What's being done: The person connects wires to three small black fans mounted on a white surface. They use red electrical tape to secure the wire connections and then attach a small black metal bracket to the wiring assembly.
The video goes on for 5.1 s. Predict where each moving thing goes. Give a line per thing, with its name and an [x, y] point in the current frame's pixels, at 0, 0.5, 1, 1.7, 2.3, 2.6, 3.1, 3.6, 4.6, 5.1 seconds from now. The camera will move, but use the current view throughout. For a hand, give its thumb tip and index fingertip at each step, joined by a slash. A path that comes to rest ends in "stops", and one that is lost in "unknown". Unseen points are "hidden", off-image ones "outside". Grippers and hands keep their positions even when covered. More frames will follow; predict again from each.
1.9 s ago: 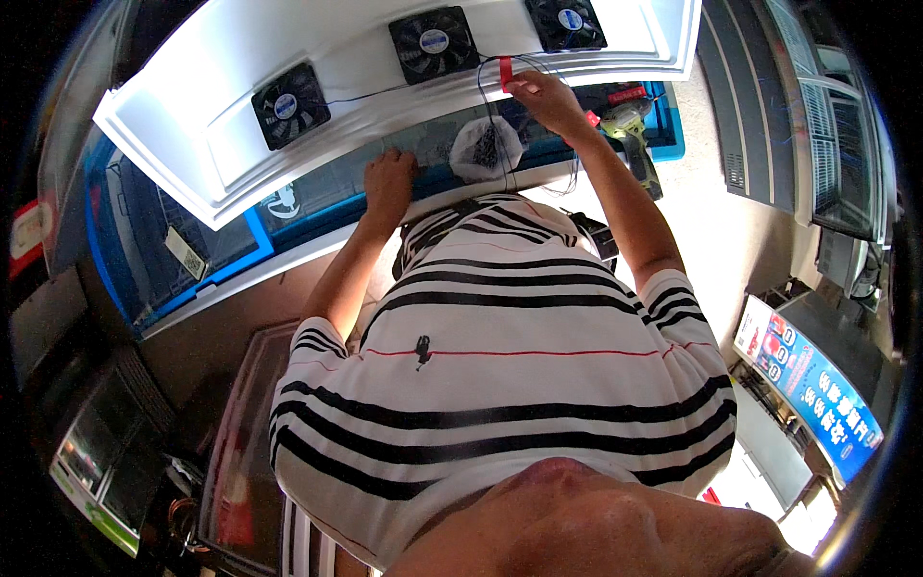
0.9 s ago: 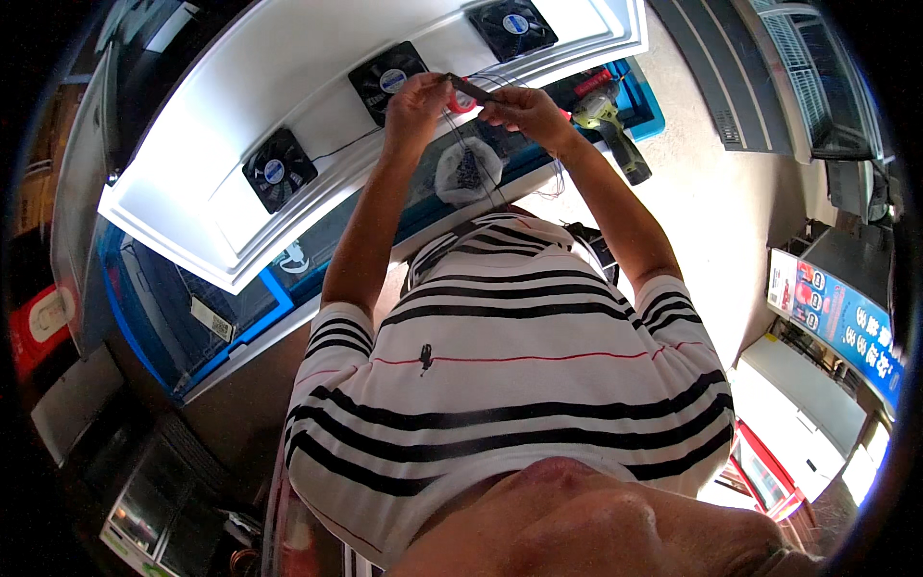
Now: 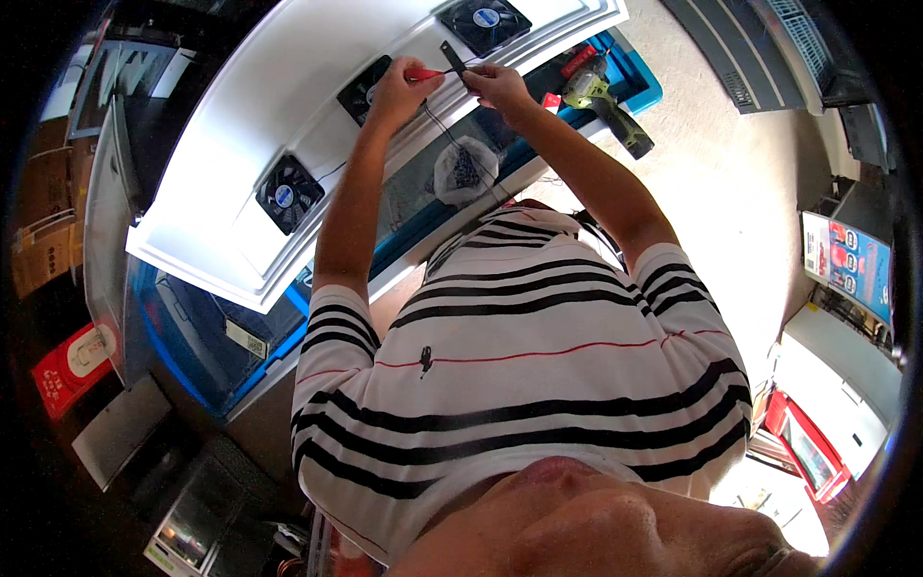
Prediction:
red electrical tape roll: [418, 74] [415, 63] [415, 64] [417, 59] [401, 195] [410, 201] stops
flat black metal blade: [456, 62] [447, 70] [443, 64] [440, 80] hidden hidden hidden hidden hidden hidden
bundle of thin blue and black wires: [476, 149] [476, 149] [476, 149] [476, 149] [476, 149] [471, 126] [455, 122] [472, 119] [497, 116] [489, 122]
left hand: [443, 81]/[419, 66] [431, 66]/[413, 59] [429, 68]/[415, 61] [423, 60]/[417, 58] [415, 213]/[405, 181] [418, 157]/[410, 146] [445, 86]/[438, 80] [444, 85]/[437, 79] [445, 81]/[442, 78] [435, 94]/[426, 91]
right hand: [464, 73]/[464, 77] [450, 76]/[453, 76] [448, 72]/[451, 72] [448, 85]/[452, 86] [520, 136]/[523, 130] [482, 96]/[483, 84] [453, 81]/[452, 72] [453, 77]/[454, 77] [468, 68]/[475, 67] [466, 80]/[468, 87]

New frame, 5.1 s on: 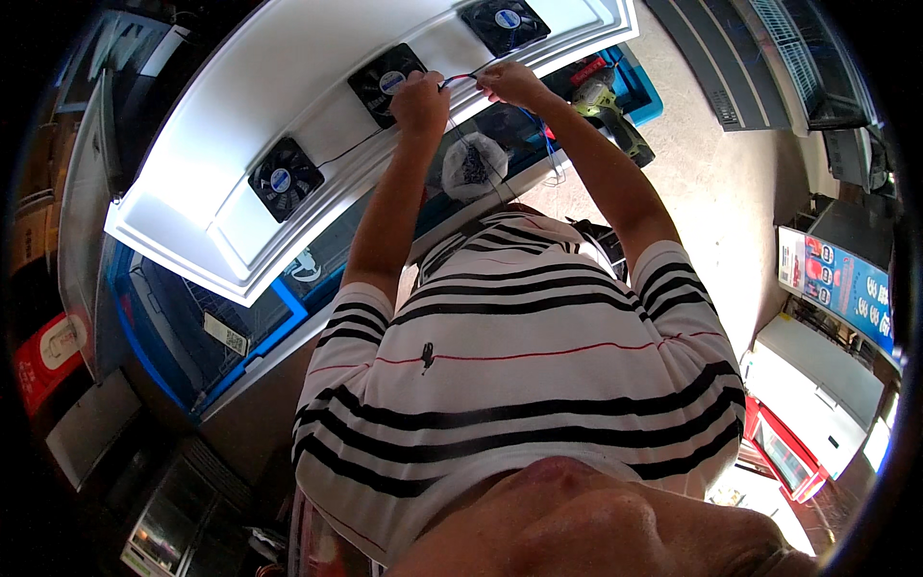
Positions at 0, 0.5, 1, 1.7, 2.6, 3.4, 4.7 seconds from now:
bundle of thin blue and black wires: [524, 118] [522, 118] [531, 117] [529, 134] [531, 155] [615, 229] [709, 357]
left hand: [447, 88]/[438, 84] [441, 85]/[436, 85] [454, 89]/[449, 88] [453, 87]/[463, 91] [462, 79]/[480, 81] [443, 69]/[451, 66] [671, 305]/[666, 299]
right hand: [478, 78]/[478, 85] [478, 83]/[478, 82] [474, 88]/[477, 87] [466, 84]/[476, 90] [482, 110]/[488, 125] [631, 269]/[628, 279] [670, 352]/[666, 340]

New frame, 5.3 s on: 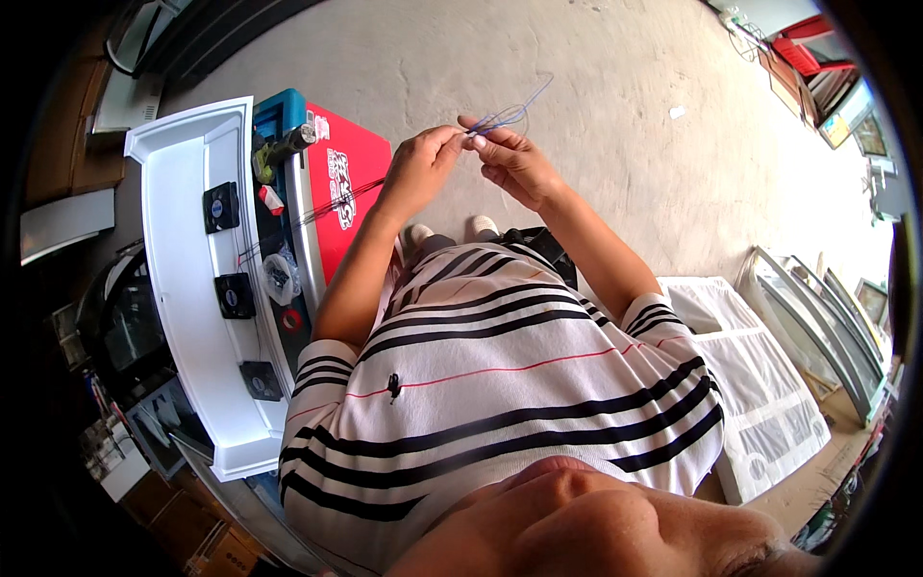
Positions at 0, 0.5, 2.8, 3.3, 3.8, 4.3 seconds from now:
bundle of thin blue and black wires: [454, 140] [479, 136] [222, 363] [217, 360] [220, 346] [216, 335]
left hand: [461, 135]/[458, 138] [479, 144]/[479, 132] [223, 369]/[239, 358] [216, 368]/[234, 353] [229, 355]/[237, 346] [219, 346]/[237, 337]
right hand: [476, 141]/[461, 127] [509, 127]/[499, 119] [296, 204]/[290, 200] [306, 207]/[297, 198] [278, 210]/[281, 208] [297, 219]/[282, 224]

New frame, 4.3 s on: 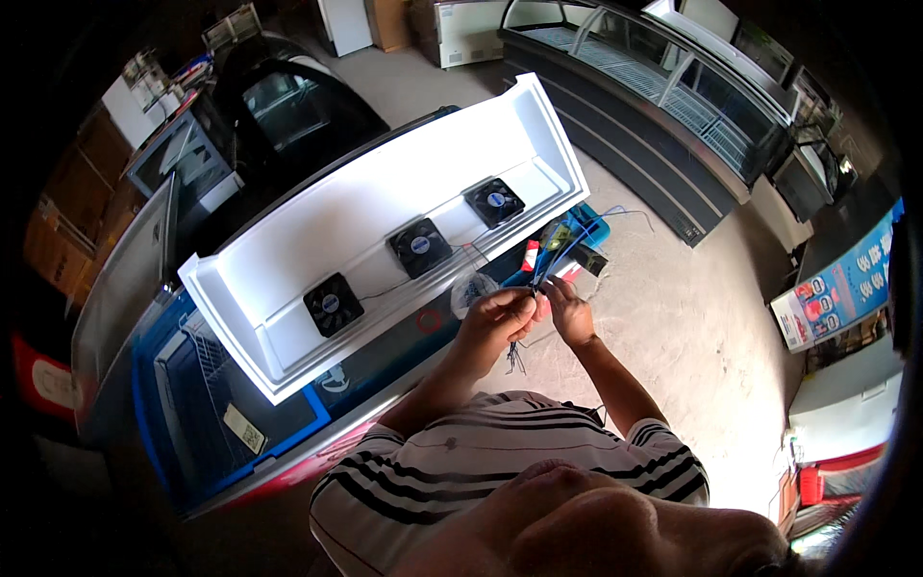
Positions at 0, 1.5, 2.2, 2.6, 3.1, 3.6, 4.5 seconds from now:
flat black metal blade: hidden [709, 443] [718, 403] [715, 411] [708, 411] [705, 414] [699, 416]
bundle of thin blue and black wires: [535, 288] [728, 380] [714, 400] [710, 406] [703, 405] stops
left hand: [532, 297]/[538, 313] [728, 386]/[725, 383] [716, 408]/[713, 408] [713, 411]/[708, 409] [708, 404]/[704, 405] [705, 411]/[700, 397] [700, 407]/[694, 408]
right hand: [553, 297]/[543, 286] [717, 457]/[717, 455] [713, 429]/[716, 435] [709, 434]/[710, 441] [707, 436]/[702, 439] [699, 437]/[703, 442] [705, 442]/[714, 434]

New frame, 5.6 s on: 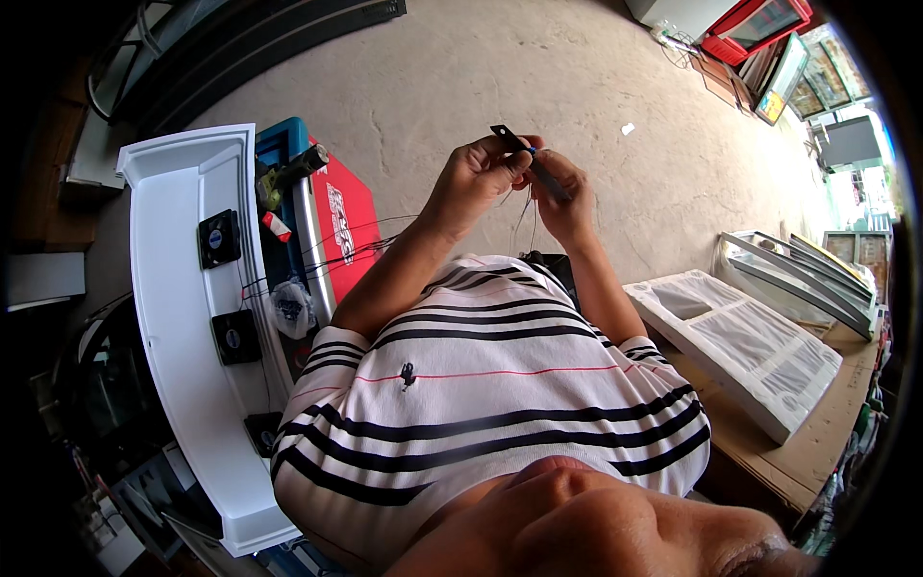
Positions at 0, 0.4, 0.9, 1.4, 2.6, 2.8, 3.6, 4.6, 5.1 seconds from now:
flat black metal blade: [529, 162] [528, 140] [522, 145] [533, 150] [528, 157] [523, 158] [535, 166] [525, 153] [509, 134]
bundle of thin blue and black wires: [516, 166] [503, 174] [497, 180] [515, 165] [526, 181] [526, 184] [531, 185] [493, 194] [397, 202]
left hand: [528, 160]/[534, 149] [534, 148]/[536, 142] [526, 150]/[531, 138] [539, 155]/[533, 168] [541, 173]/[542, 196] [543, 178]/[540, 199] [546, 177]/[543, 197] [521, 170]/[520, 179] [388, 170]/[402, 173]
right hand: [527, 171]/[518, 160] [542, 188]/[543, 164] [552, 173]/[535, 183] [560, 173]/[541, 186] [563, 174]/[540, 195] [561, 173]/[538, 193] [570, 185]/[545, 193] [553, 163]/[534, 184] [532, 126]/[518, 140]

